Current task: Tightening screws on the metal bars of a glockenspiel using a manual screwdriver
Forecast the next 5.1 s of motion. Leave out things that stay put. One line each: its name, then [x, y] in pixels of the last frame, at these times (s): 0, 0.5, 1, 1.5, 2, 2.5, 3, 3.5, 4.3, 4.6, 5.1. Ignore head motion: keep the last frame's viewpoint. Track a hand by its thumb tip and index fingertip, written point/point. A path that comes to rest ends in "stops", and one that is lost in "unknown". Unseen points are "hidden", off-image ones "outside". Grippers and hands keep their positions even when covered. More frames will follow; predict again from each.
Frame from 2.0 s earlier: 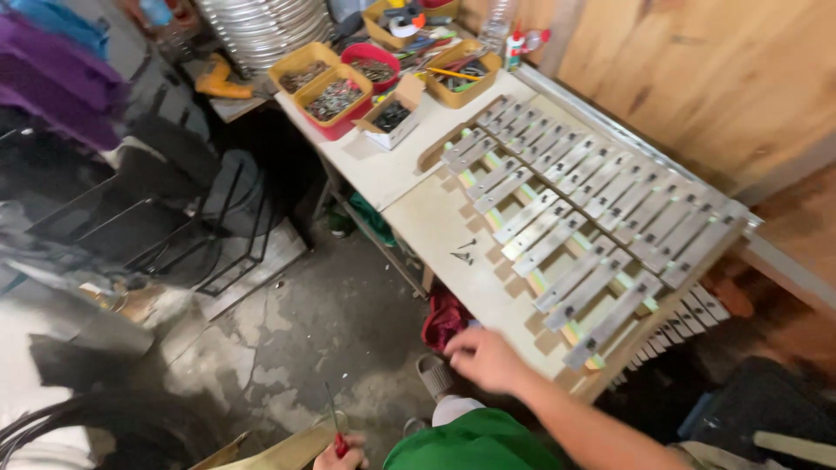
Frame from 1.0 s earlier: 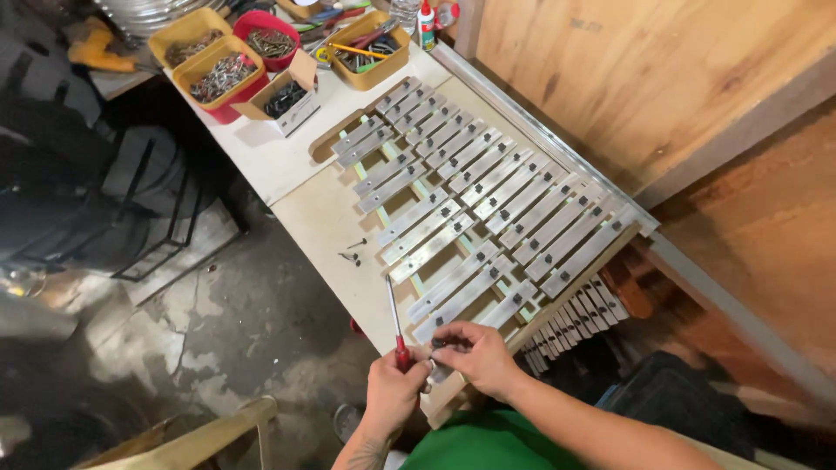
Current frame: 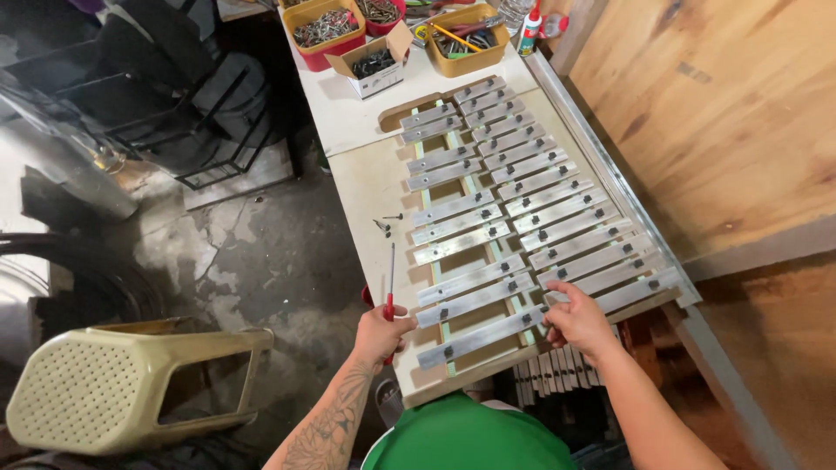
red-handled screwdriver: [391, 291] [394, 292] [391, 292] [391, 290] [392, 291] [390, 293] [397, 291] [397, 289] [395, 274] stops
left hand: [413, 324]/[403, 317] [424, 325]/[411, 318] [422, 324]/[410, 317] [423, 320]/[409, 312] [423, 321]/[410, 315] [422, 317]/[408, 314] [426, 323]/[414, 315] [425, 322]/[413, 314] [423, 306]/[410, 299] stops
right hand: [549, 318]/[551, 288] [561, 306]/[548, 277] [576, 306]/[560, 280] [570, 308]/[556, 281] [560, 315]/[543, 288] [559, 316]/[541, 289] [555, 316]/[536, 289] [558, 316]/[540, 289] [569, 303]/[549, 280] stops

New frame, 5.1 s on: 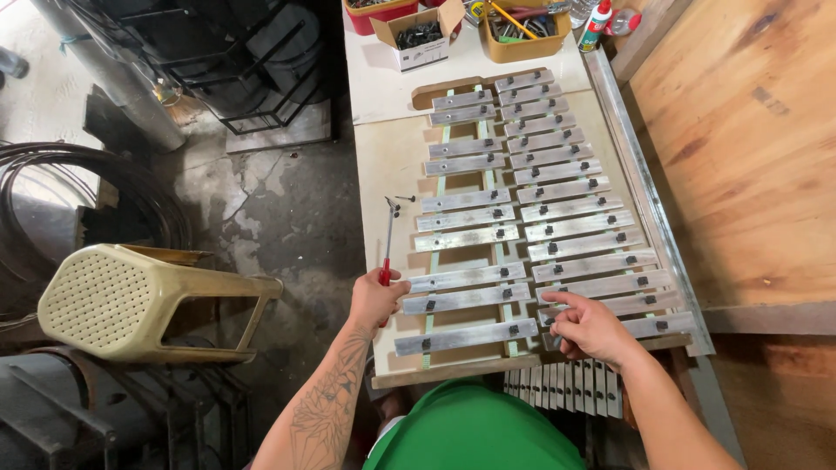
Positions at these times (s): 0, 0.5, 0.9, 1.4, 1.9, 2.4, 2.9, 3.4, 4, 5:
red-handled screwdriver: [387, 255] [347, 276] [360, 266] [358, 270] [357, 275] [356, 276] [356, 275] [373, 269] [398, 279] [422, 275]
black screw: hidden [554, 287] [451, 268] [438, 279] stops
left hand: [409, 289]/[398, 281] [366, 305]/[361, 297] [363, 302]/[357, 284] [346, 318]/[348, 283] [343, 320]/[348, 288] [343, 322]/[348, 290] [342, 320]/[347, 289] [345, 312]/[353, 282] [384, 288]/[379, 270] [421, 273]/[421, 264]
right hand: [558, 327]/[544, 297] [557, 298]/[546, 277] [450, 275]/[447, 263] [445, 285]/[438, 275] [446, 285]/[438, 276] [446, 285]/[438, 276] [444, 286]/[438, 276] [437, 288]/[437, 273] [436, 287]/[434, 276] [435, 286]/[431, 276]

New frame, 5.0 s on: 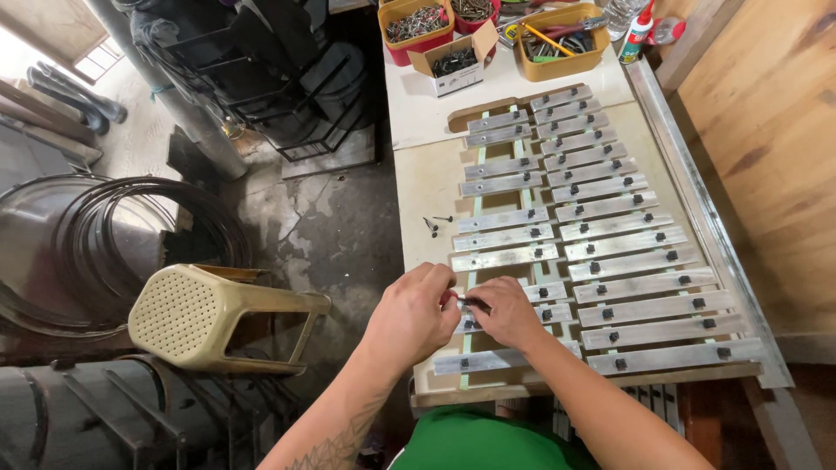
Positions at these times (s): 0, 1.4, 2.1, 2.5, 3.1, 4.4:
left hand: [450, 297]/[451, 288] [465, 286]/[458, 281] [458, 288]/[465, 274] [473, 288]/[453, 277] [473, 282]/[460, 279] [471, 282]/[472, 272]
right hand: [470, 308]/[465, 298] [468, 306]/[469, 307] [474, 298]/[482, 309] [477, 296]/[482, 306] [471, 301]/[482, 304] [473, 295]/[465, 282]

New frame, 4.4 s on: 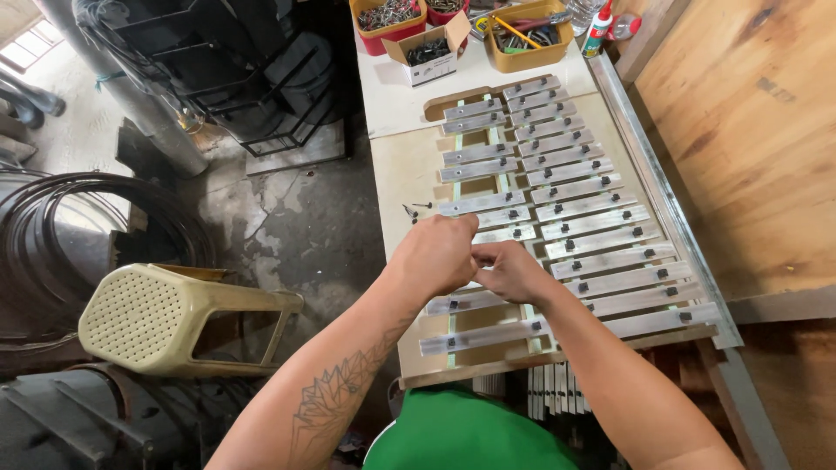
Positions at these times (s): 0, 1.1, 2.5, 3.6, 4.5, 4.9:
left hand: [463, 256]/[463, 247] [461, 258]/[455, 262] [457, 262]/[453, 263] [459, 262]/[461, 261] [464, 271]/[458, 257] [473, 261]/[465, 265]
right hand: [463, 272]/[454, 260] [470, 284]/[473, 285] [462, 282]/[472, 287] [460, 282]/[468, 288] [456, 282]/[456, 283] [461, 285]/[471, 289]

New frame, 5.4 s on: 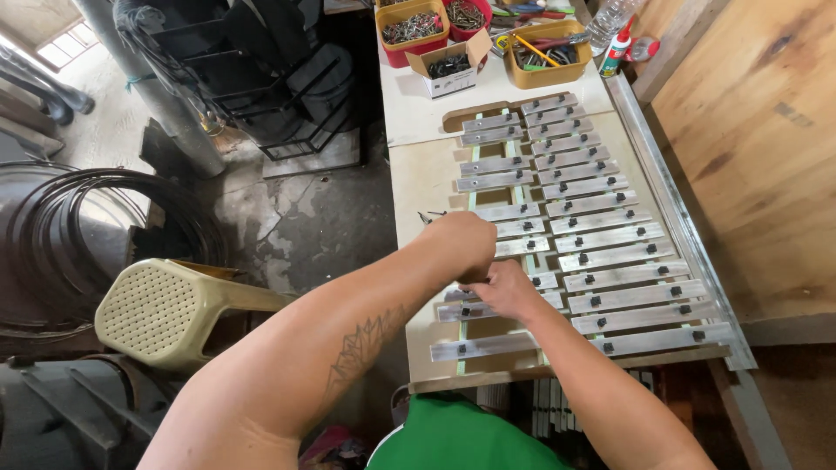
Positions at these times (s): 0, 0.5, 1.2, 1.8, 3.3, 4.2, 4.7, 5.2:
left hand: [475, 272]/[469, 258] [477, 269]/[471, 273] [472, 270]/[463, 277] [477, 278]/[464, 271] [483, 257]/[478, 263] [472, 267]/[464, 255] [474, 253]/[465, 261] [486, 254]/[478, 264]
right hand: [467, 288]/[468, 290] [463, 283]/[464, 287] [459, 284]/[467, 292] [460, 284]/[463, 279] [463, 282]/[469, 287] [456, 282]/[461, 281] [469, 284]/[479, 285] [472, 294]/[488, 291]

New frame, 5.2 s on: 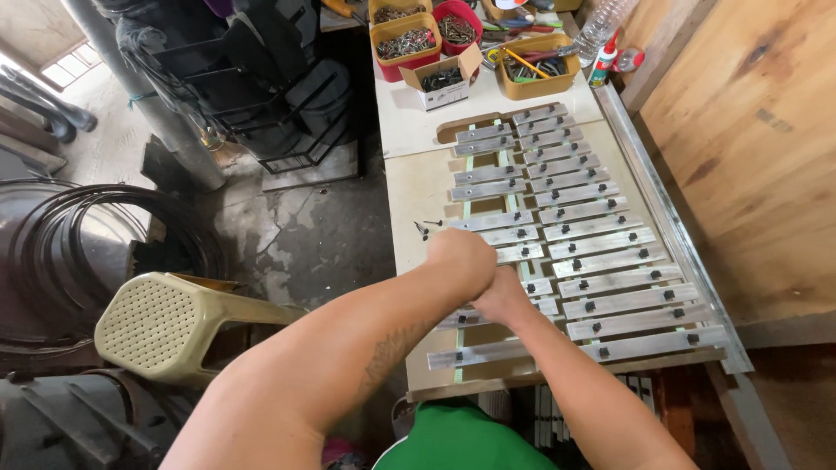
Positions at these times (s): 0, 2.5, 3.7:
red-handled screwdriver: hidden [336, 414] [472, 306]
left hand: [479, 262]/[472, 271] [338, 433]/[337, 427] [457, 324]/[462, 314]
right hand: [467, 301]/[482, 298] outside outside

